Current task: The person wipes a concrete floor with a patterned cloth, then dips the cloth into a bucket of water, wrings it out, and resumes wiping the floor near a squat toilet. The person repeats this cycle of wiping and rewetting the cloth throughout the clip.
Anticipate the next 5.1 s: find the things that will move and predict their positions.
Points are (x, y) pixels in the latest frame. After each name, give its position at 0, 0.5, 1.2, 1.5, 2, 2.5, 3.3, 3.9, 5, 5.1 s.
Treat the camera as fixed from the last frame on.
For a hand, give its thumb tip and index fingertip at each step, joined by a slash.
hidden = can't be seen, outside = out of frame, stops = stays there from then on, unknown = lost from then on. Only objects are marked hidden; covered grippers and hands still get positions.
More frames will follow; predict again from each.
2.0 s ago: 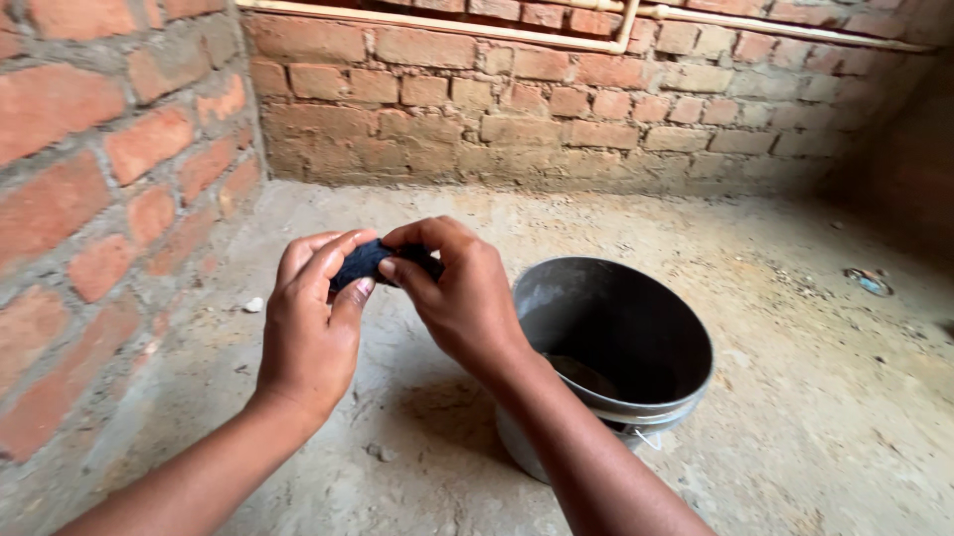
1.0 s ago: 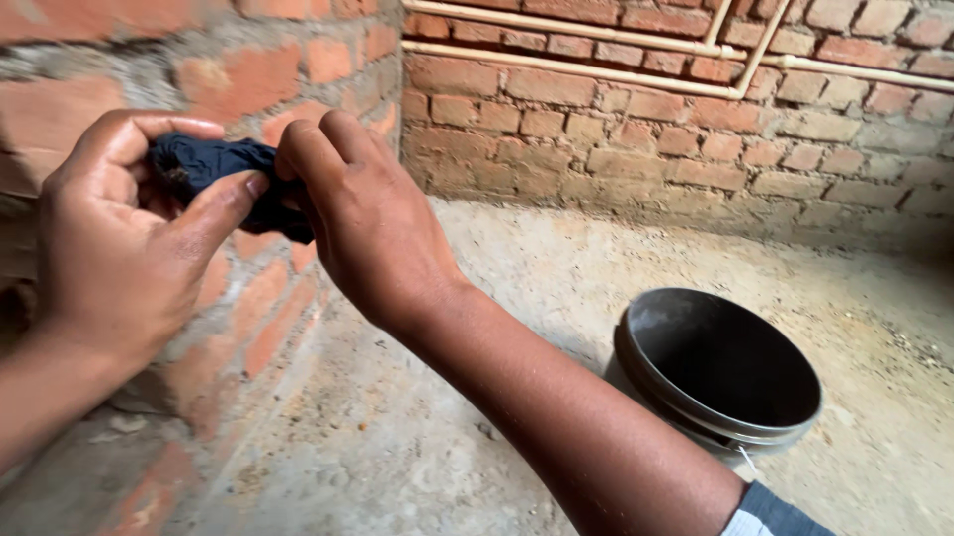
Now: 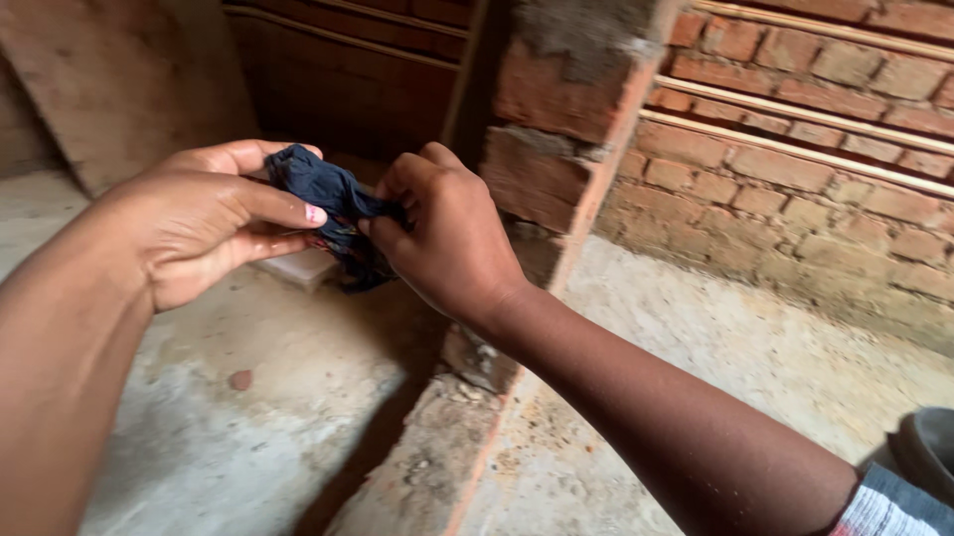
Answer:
dark blue patterned cloth: (340, 208) (153, 232) outside outside outside outside outside outside outside outside
left hand: (314, 205)/(319, 160) (112, 212)/(97, 164) outside outside outside outside outside outside outside outside
right hand: (372, 223)/(387, 205) (151, 239)/(183, 232) outside/(14, 259) outside outside outside outside outside outside outside

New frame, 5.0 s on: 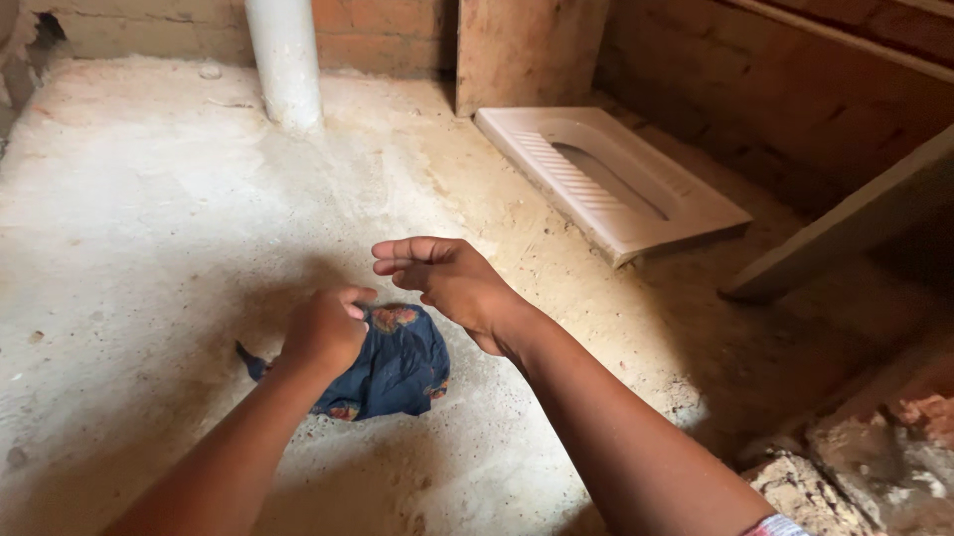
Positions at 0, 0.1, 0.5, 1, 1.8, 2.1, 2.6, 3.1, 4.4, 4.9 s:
dark blue patterned cloth: (376, 365) (380, 363) (377, 374) (398, 311) (399, 366) (381, 379) (369, 359) (364, 342) (360, 326) (350, 360)
left hand: (356, 320)/(372, 295) (360, 326)/(375, 296) (378, 349)/(376, 325) (366, 248)/(380, 249) (338, 320)/(339, 314) (326, 372)/(323, 323) (368, 374)/(369, 325) (368, 359)/(364, 314) (373, 353)/(371, 312) (367, 393)/(362, 344)
right hand: (399, 280)/(378, 259) (400, 286)/(378, 267) (405, 330)/(386, 312) (440, 346)/(431, 298) (453, 333)/(445, 314) (446, 347)/(423, 330) (385, 368)/(382, 333) (383, 349)/(382, 309) (390, 344)/(388, 306) (380, 386)/(377, 339)

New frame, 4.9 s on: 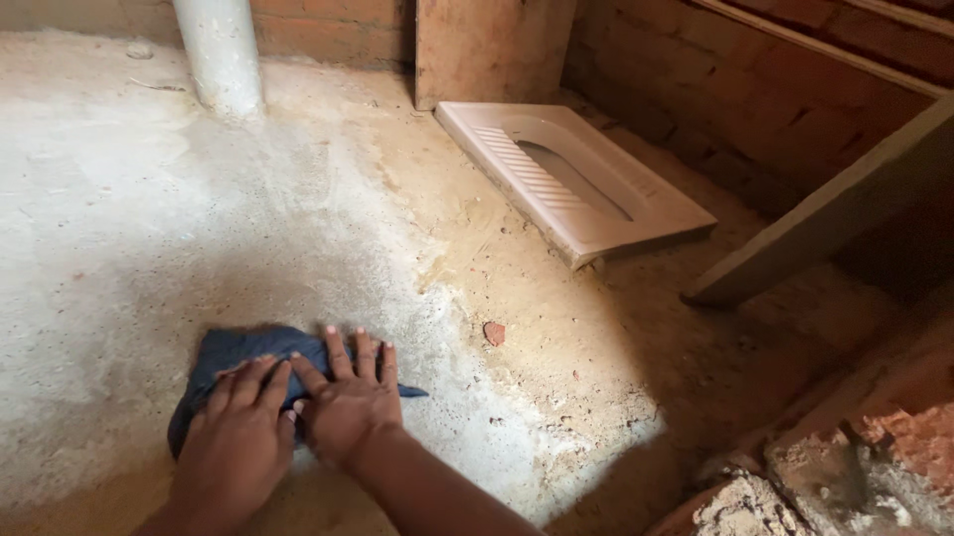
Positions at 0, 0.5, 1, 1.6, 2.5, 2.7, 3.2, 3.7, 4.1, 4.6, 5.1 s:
dark blue patterned cloth: (268, 378) (281, 357) (280, 347) (273, 373) (272, 372) (295, 408) (289, 372) (301, 352) (304, 337) (287, 369) (290, 366)
left hand: (288, 415)/(286, 359) (304, 379)/(298, 333) (298, 382)/(294, 332) (294, 395)/(279, 349) (297, 402)/(285, 357) (272, 371)/(254, 342) (254, 328)/(233, 285) (292, 372)/(299, 328) (296, 344)/(294, 304) (283, 404)/(278, 357) (287, 386)/(283, 348)
right hand: (300, 408)/(302, 353) (311, 377)/(318, 328) (310, 371)/(314, 321) (293, 392)/(304, 341) (302, 393)/(302, 360) (327, 367)/(324, 359) (351, 325)/(337, 302) (299, 384)/(306, 336) (303, 353)/(309, 315) (291, 417)/(292, 362) (291, 389)/(314, 340)

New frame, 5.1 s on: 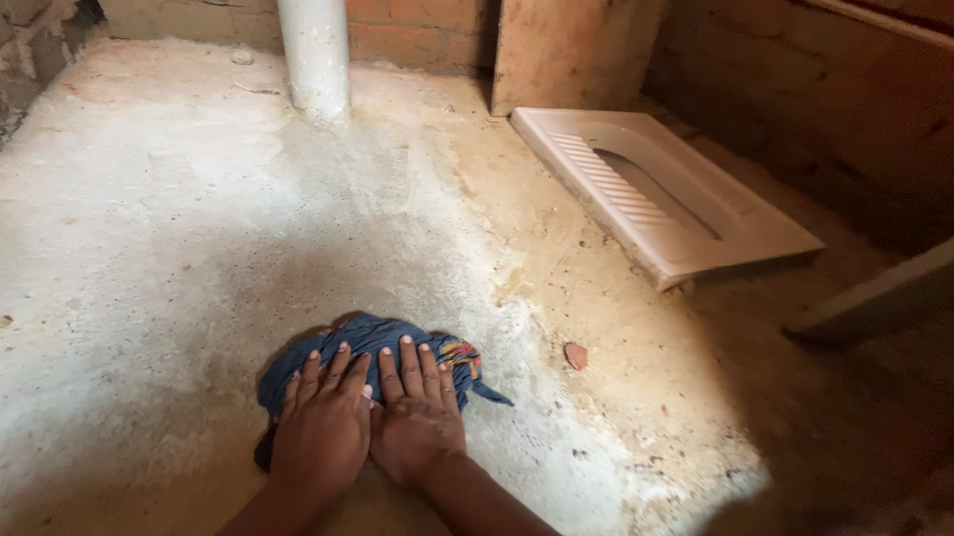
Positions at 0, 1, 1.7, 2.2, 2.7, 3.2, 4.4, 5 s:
dark blue patterned cloth: (367, 375) (359, 392) (372, 354) (380, 379) (427, 377) (433, 346) (425, 357) (424, 369)
left hand: (363, 396)/(360, 356) (360, 428)/(355, 381) (370, 358)/(367, 317) (382, 405)/(383, 357) (435, 390)/(439, 345) (441, 345)/(439, 307) (435, 353)/(432, 317) (439, 388)/(432, 346)
right hand: (368, 400)/(390, 350) (367, 431)/(379, 373) (381, 363)/(388, 316) (394, 412)/(401, 359) (446, 398)/(457, 349) (452, 347)/(458, 308) (450, 359)/(453, 315) (453, 397)/(454, 346)

